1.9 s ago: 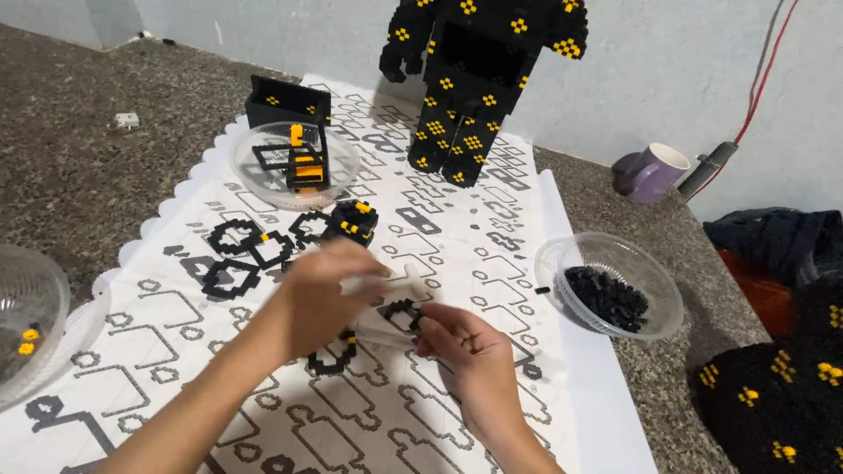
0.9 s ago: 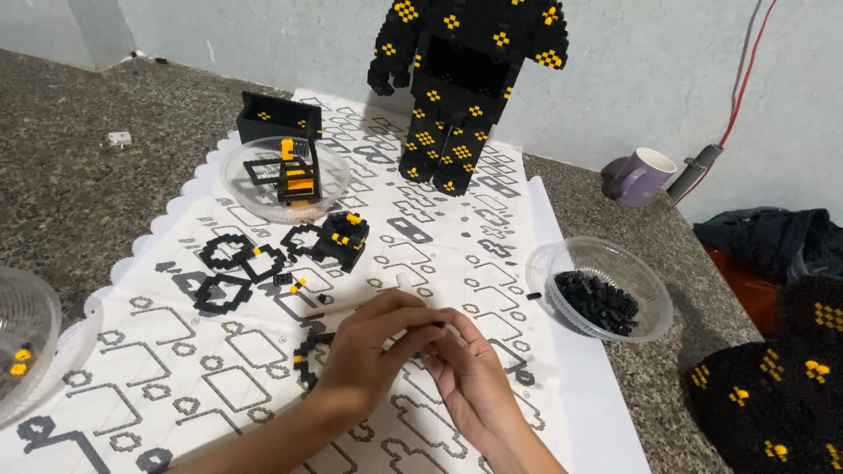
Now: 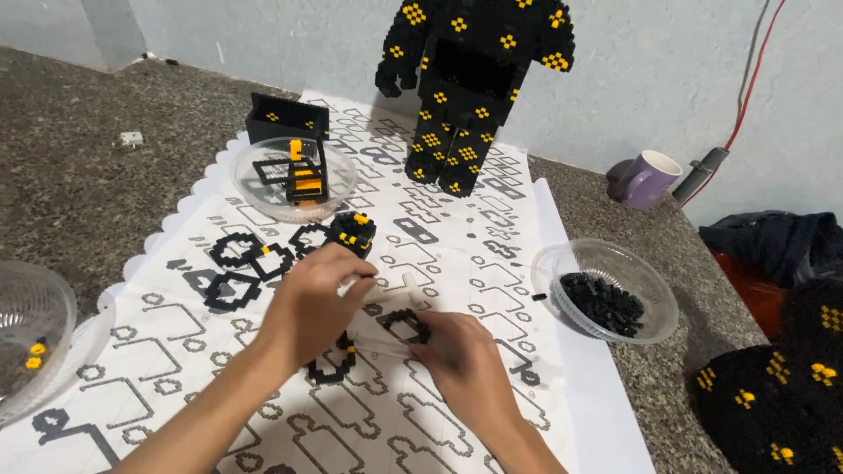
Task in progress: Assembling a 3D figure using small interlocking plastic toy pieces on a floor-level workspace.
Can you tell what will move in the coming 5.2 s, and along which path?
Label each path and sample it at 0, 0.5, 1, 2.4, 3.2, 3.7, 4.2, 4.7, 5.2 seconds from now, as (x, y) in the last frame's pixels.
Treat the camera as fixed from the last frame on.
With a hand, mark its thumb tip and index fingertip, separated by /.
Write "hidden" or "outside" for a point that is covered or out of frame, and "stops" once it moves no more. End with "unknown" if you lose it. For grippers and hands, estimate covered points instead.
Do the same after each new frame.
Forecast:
curved black brick assembly: (407, 325) (439, 305) (448, 300) (428, 315) (427, 317) (424, 327) stops
left hand: (372, 285)/(375, 272) (387, 291)/(394, 283) (399, 291)/(406, 286) (406, 294)/(415, 287) (406, 298)/(415, 294) (415, 304)/(425, 300) (416, 302)/(427, 294) (419, 301)/(428, 299) (416, 296)/(424, 301)
right hand: (415, 350)/(420, 315) (444, 329)/(451, 294) (453, 317)/(447, 302) (433, 326)/(431, 330) (430, 328)/(426, 327) (435, 323)/(417, 316) (437, 321)/(424, 315) (435, 320)/(429, 310) (435, 320)/(429, 310)

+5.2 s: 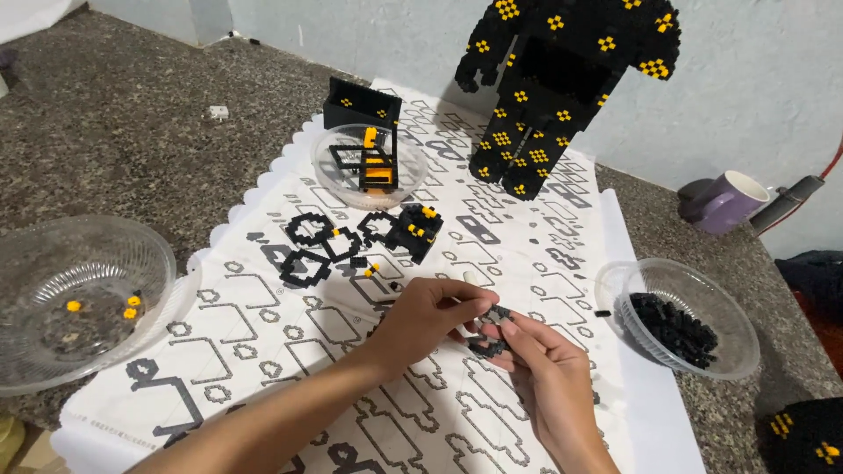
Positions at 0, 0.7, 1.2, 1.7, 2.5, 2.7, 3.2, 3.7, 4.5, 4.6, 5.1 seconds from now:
small white-headed mallet: (458, 283) (458, 283) (458, 283) (461, 285) (464, 302) (462, 304) (475, 295) (463, 304) (461, 297) (469, 276) (468, 297)
left hand: (492, 301)/(496, 306) (492, 307)/(494, 311) (487, 311)/(489, 306) (458, 286)/(462, 283) (468, 308)/(474, 308) (466, 312)/(473, 311) (479, 296)/(481, 311) (468, 314)/(476, 311) (469, 305)/(474, 296) (470, 287)/(481, 273) (473, 306)/(480, 303)
right hand: (504, 327)/(496, 315) (503, 330)/(494, 316) (507, 329)/(506, 320) (495, 348)/(498, 324) (521, 325)/(502, 307) (520, 326)/(502, 308) (515, 326)/(498, 313) (518, 330)/(498, 312) (517, 329)/(500, 303) (518, 328)/(502, 302) (514, 328)/(508, 297)

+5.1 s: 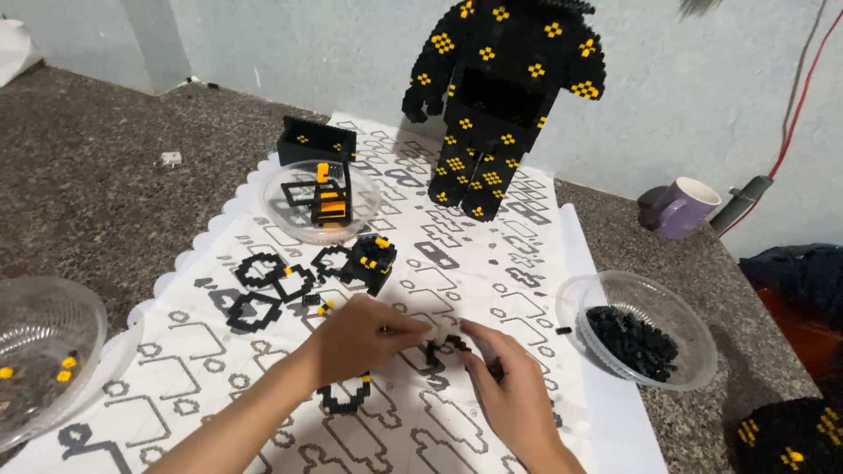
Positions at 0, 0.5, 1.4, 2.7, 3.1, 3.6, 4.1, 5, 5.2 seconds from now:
small white-headed mallet: (419, 328) (420, 317) (427, 315) (400, 344) (391, 327) stops
small black brick block: (311, 299) (311, 299) (311, 299) (311, 299) (311, 299) (311, 299) (311, 299) (442, 338) (442, 348)
left hand: (423, 336)/(432, 333) (422, 326)/(433, 312) (423, 326)/(447, 310) (404, 349)/(414, 342) (377, 303)/(387, 288) (375, 318)/(383, 321) (294, 241)/(304, 243) (433, 343)/(440, 332) (436, 349)/(447, 342)
right hand: (467, 356)/(461, 323) (460, 360)/(462, 324) (456, 371)/(469, 321) (456, 369)/(462, 328) (457, 368)/(462, 329) (457, 368)/(460, 329) (456, 368)/(460, 330) (442, 371)/(435, 357) (450, 371)/(438, 355)

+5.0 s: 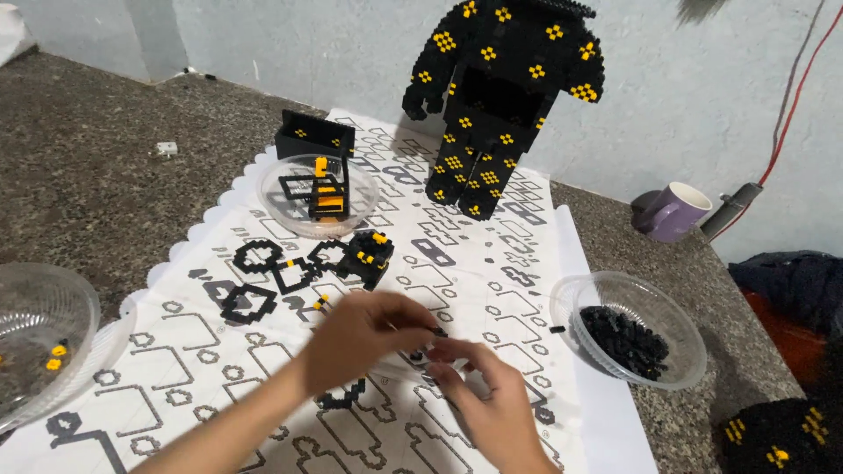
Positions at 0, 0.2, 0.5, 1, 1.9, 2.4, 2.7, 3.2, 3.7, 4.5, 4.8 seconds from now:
curved black brick assembly: (427, 359) (427, 359) (427, 359) (427, 359) (426, 345) (441, 364) (444, 365) (454, 360) (456, 360) (451, 359) (439, 363)
small black brick block: (439, 333) (438, 342) hidden hidden hidden hidden (344, 302) stops
left hand: (429, 338)/(436, 327) (432, 344)/(443, 337) (309, 300)/(339, 294) (395, 315)/(402, 321) (404, 305)/(414, 293) (398, 307)/(411, 298) (412, 343)/(435, 333) (414, 337)/(427, 332) (416, 337)/(429, 336) (425, 339)/(433, 333) (426, 335)/(432, 331)
right hand: (437, 366)/(430, 352) (445, 367)/(433, 350) (525, 345)/(522, 311) (514, 348)/(506, 327) (446, 360)/(433, 333) (435, 372)/(440, 345) (437, 371)/(438, 348) (453, 353)/(454, 335) (456, 350)/(454, 329) (466, 347)/(454, 324) (448, 352)/(438, 330)

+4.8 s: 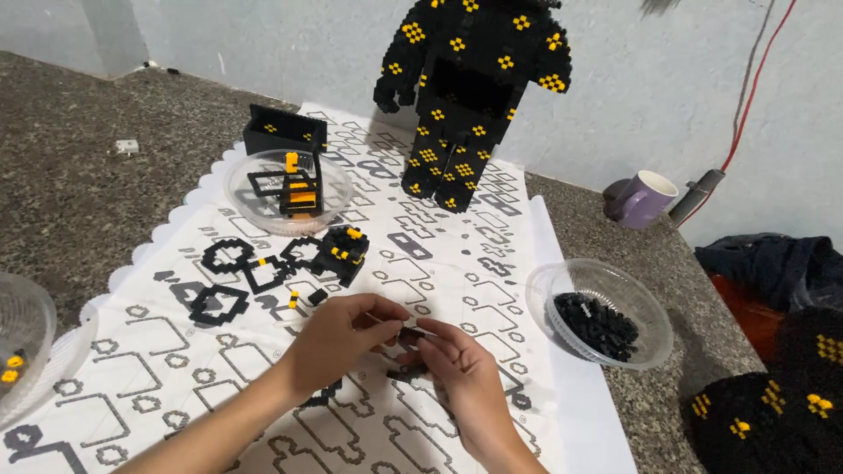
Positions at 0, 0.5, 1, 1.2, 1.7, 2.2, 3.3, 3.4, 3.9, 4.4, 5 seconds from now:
curved black brick assembly: (411, 353) (410, 355) (414, 337) (415, 335) (416, 333) (411, 342) (419, 344) (419, 342) (413, 331) (414, 336) (412, 338)
right hand: (423, 342)/(414, 321) (421, 344)/(413, 325) (415, 349)/(408, 327) (419, 346)/(412, 325) (418, 345)/(410, 335) (414, 344)/(401, 328) (437, 333)/(417, 315) (436, 333)/(418, 314) (441, 330)/(418, 319) (431, 342)/(422, 323) (428, 347)/(415, 327)

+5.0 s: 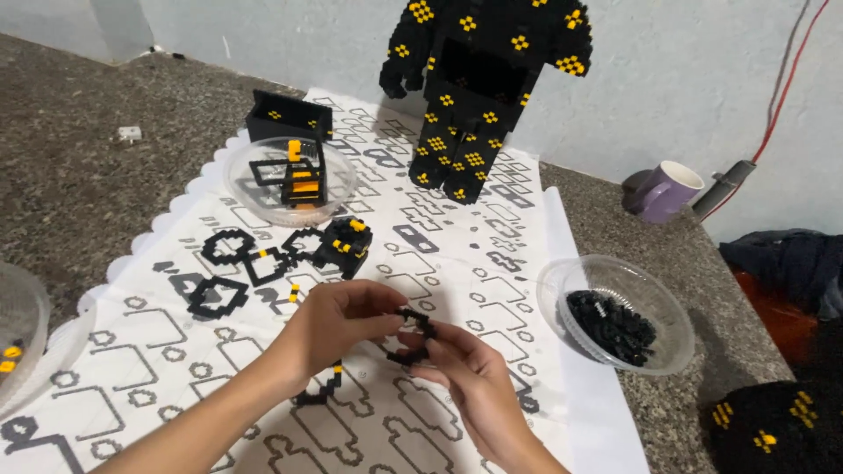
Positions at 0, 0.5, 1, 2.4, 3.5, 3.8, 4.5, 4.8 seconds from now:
curved black brick assembly: (414, 336) (419, 344) (421, 352) (426, 353) (429, 353) (428, 354) (423, 361) (420, 359)
left hand: (402, 323)/(405, 309) (405, 330)/(407, 321) (409, 336)/(424, 318) (414, 339)/(425, 327) (418, 336)/(426, 329) (418, 338)/(426, 329) (375, 301)/(373, 326) (355, 303)/(349, 303)
right hand: (429, 346)/(417, 324) (433, 347)/(418, 318) (432, 346)/(424, 319) (442, 346)/(441, 325) (442, 345)/(440, 326) (442, 345)/(440, 325) (426, 355)/(430, 323) (410, 371)/(435, 310)

